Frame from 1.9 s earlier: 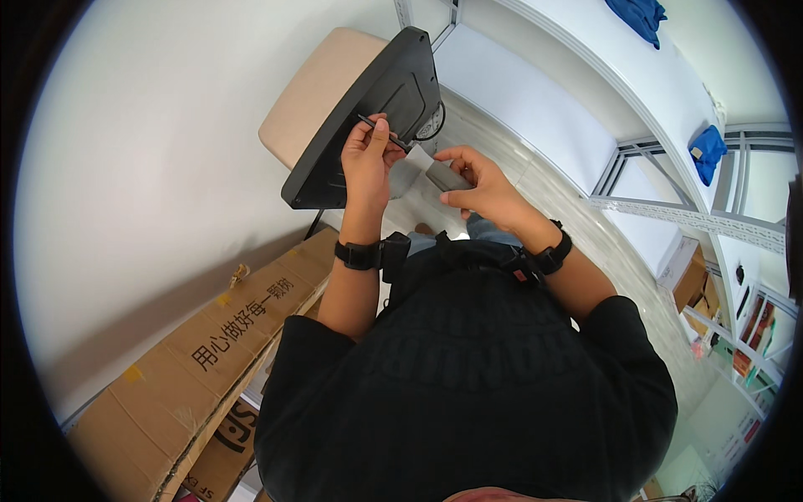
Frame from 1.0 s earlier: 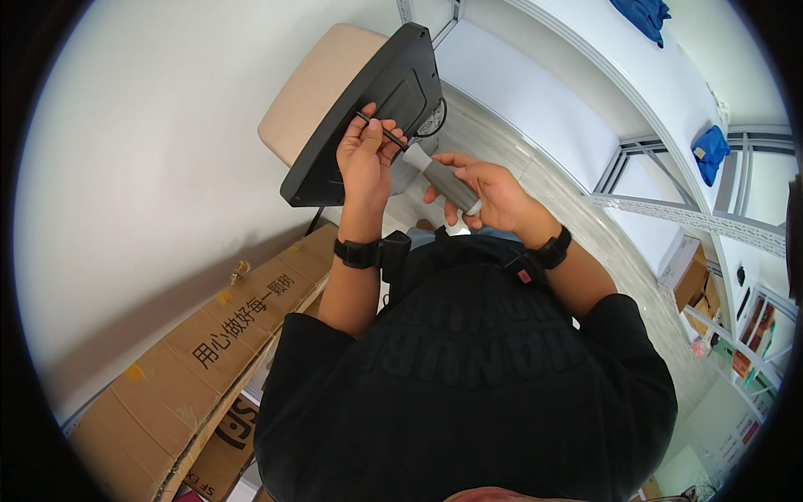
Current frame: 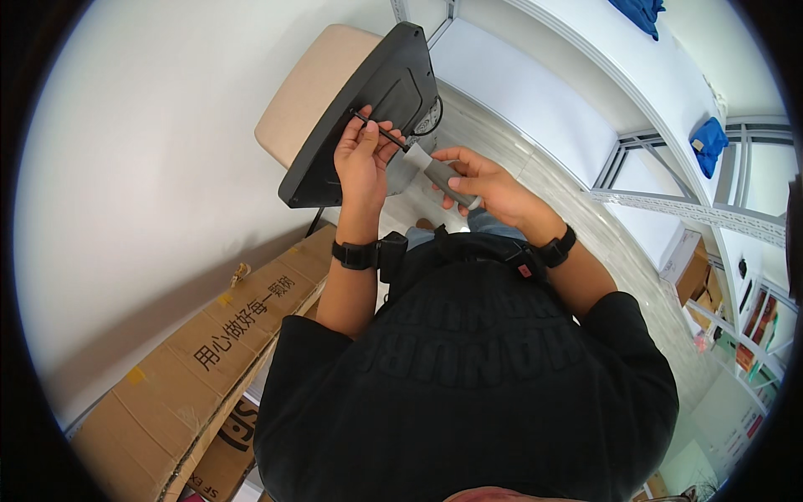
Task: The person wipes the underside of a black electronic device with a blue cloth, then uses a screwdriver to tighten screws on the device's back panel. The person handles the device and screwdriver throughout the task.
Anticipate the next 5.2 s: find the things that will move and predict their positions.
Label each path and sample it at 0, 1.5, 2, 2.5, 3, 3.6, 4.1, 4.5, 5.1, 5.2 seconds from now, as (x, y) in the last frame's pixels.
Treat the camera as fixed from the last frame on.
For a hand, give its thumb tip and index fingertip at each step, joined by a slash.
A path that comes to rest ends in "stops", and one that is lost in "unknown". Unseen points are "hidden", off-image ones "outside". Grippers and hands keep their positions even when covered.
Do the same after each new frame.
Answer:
gray-handled screwdriver: (419, 157) (630, 148) (659, 116) (654, 94) (628, 61) (492, 81) (476, 83) (472, 81) stops
left hand: (369, 123)/(371, 109) (601, 68)/(602, 72) (625, 47)/(623, 47) (623, 41)/(623, 38) (583, 22)/(580, 24) (431, 54)/(442, 46) (417, 51)/(428, 42) (413, 50)/(423, 42) stops
right hand: (450, 182)/(432, 160) (643, 176)/(632, 156) (663, 138)/(660, 126) (660, 114)/(656, 102) (648, 86)/(634, 69) (535, 91)/(508, 82) (518, 93)/(493, 88) (515, 89)/(489, 86) (509, 85)/(484, 82) (505, 89)/(484, 80)

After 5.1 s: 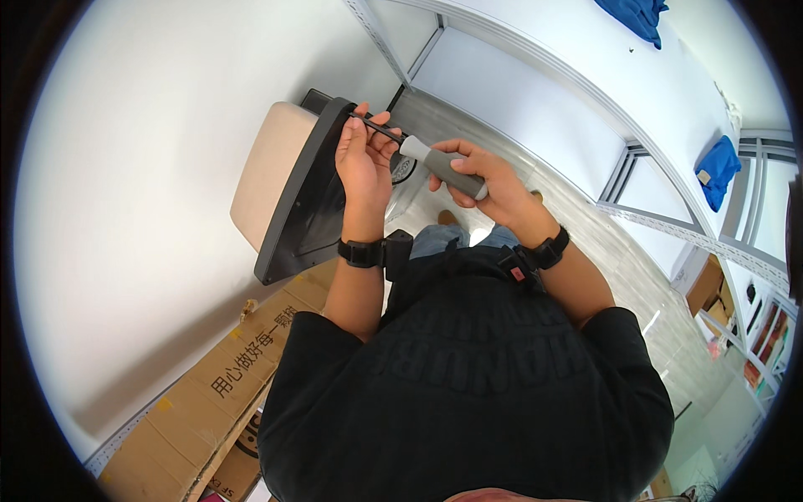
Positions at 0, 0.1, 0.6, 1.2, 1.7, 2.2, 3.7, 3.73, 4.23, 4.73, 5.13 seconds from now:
left hand: (353, 120)/(365, 106) (352, 120)/(365, 106) (366, 120)/(374, 112) (369, 120)/(376, 112) (366, 122)/(373, 116) (367, 121)/(373, 115) (364, 116)/(370, 110) (364, 117)/(371, 110) (364, 121)/(373, 108) (356, 124)/(369, 108) (354, 123)/(367, 108)
right hand: (456, 159)/(431, 153) (449, 166)/(432, 151) (442, 188)/(428, 148) (444, 183)/(436, 145) (444, 182)/(433, 158) (451, 174)/(431, 164) (448, 188)/(445, 151) (449, 188)/(445, 152) (461, 187)/(454, 155) (458, 182)/(450, 155) (455, 175)/(446, 153)

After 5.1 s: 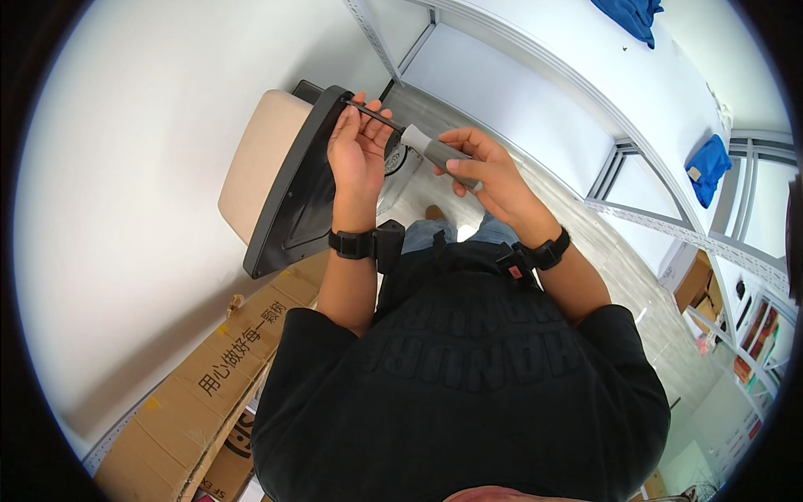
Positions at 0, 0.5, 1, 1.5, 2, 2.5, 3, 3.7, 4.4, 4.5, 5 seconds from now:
gray-handled screwdriver: (415, 139) (422, 142) (463, 144) (647, 160) (665, 143) (660, 135) (582, 127) (353, 277) (321, 287) stops
small dark screw: hidden (346, 99) hidden hidden hidden (649, 75) (649, 75) hidden hidden hidden hidden
left hand: (349, 110)/(362, 96) (344, 110)/(363, 94) (376, 97)/(394, 88) (618, 74)/(614, 73) (634, 72)/(631, 69) (635, 78)/(633, 70) (525, 82)/(536, 82) (291, 259)/(293, 243) (267, 259)/(278, 242) stops
right hand: (451, 163)/(442, 141) (461, 162)/(450, 143) (502, 166)/(488, 146) (658, 191)/(652, 174) (674, 173)/(667, 158) (673, 163)/(663, 149) (612, 139)/(592, 133) (387, 283)/(367, 273) (349, 305)/(332, 289) stops

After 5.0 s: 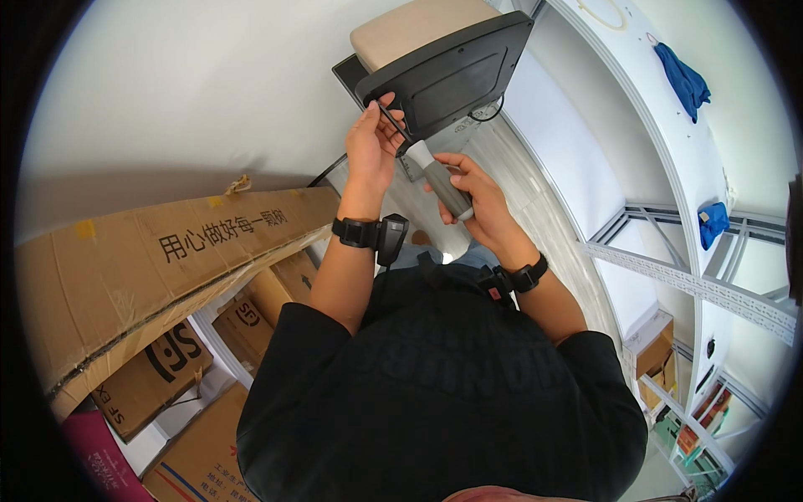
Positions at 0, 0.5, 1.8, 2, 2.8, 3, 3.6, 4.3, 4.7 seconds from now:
left hand: (371, 104)/(391, 96) (372, 103)/(392, 97) (381, 106)/(387, 98) (380, 108)/(383, 99) (387, 109)/(388, 101) stops
right hand: (457, 177)/(436, 159) (460, 175)/(436, 158) (428, 197)/(432, 156) (440, 188)/(425, 158) (438, 182)/(428, 162) (435, 188)/(429, 162) (440, 182)/(427, 162) (445, 174)/(428, 163) (426, 189)/(424, 164)

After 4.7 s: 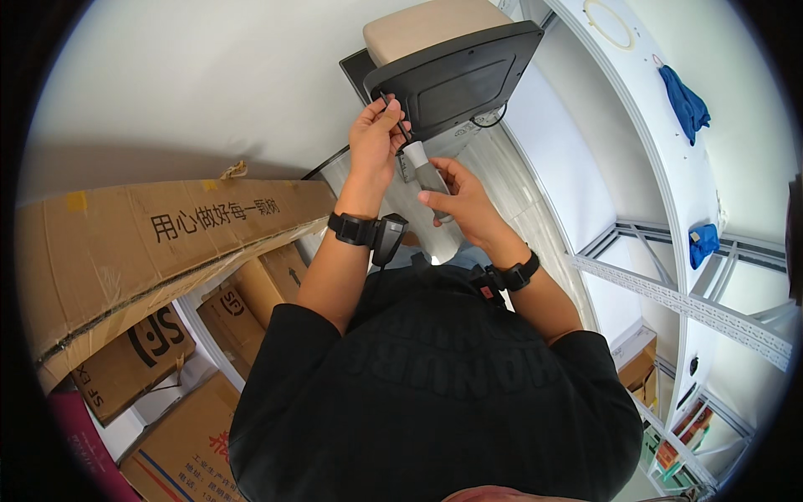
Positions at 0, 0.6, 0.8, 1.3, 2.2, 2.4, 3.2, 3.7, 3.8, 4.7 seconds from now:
gray-handled screwdriver: (417, 154) (417, 157) (418, 157) (440, 167) (658, 206) (662, 198) (668, 162) (650, 148) (630, 141) (441, 177)
small dark screw: hidden hidden hidden (389, 111) hidden hidden hidden (673, 112) (673, 112) hidden
left hand: (393, 102)/(395, 100) (385, 104)/(392, 99) (386, 106)/(393, 99) (394, 115)/(399, 103) (656, 135)/(656, 140) (663, 125)/(659, 125) (657, 116)/(659, 115) (629, 99)/(627, 98) (605, 96)/(605, 99) (400, 146)/(405, 140)
right hand: (426, 188)/(425, 163) (434, 191)/(428, 163) (432, 194)/(428, 164) (469, 194)/(453, 171) (667, 225)/(653, 213) (671, 216)/(659, 205) (673, 178)/(666, 172) (659, 164)/(650, 157) (642, 157)/(632, 150) (466, 187)/(455, 187)

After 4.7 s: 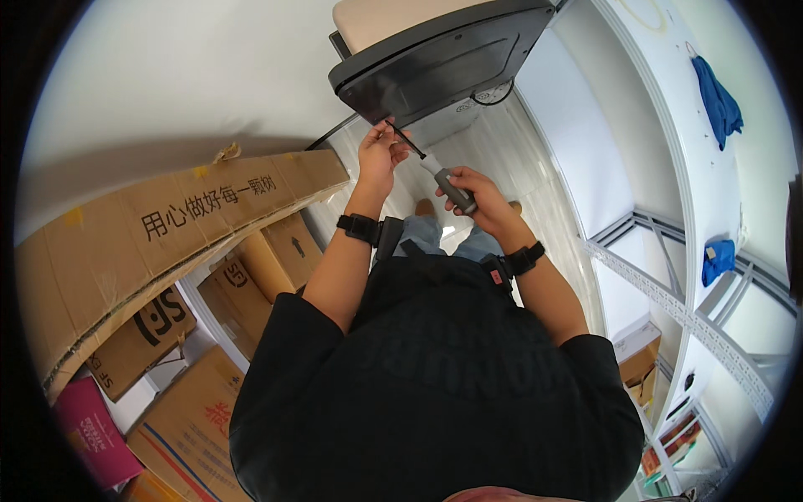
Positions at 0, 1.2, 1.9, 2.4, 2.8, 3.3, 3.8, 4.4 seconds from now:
gray-handled screwdriver: (430, 163) (412, 162) (406, 165) (403, 166) (406, 164) (407, 164) (401, 165) (408, 162)
right hand: (455, 177)/(445, 175) (434, 176)/(423, 175) (408, 193)/(415, 173) (416, 192)/(413, 174) (410, 194)/(415, 172) (413, 202)/(417, 174) (422, 192)/(411, 180) (412, 195)/(417, 172)

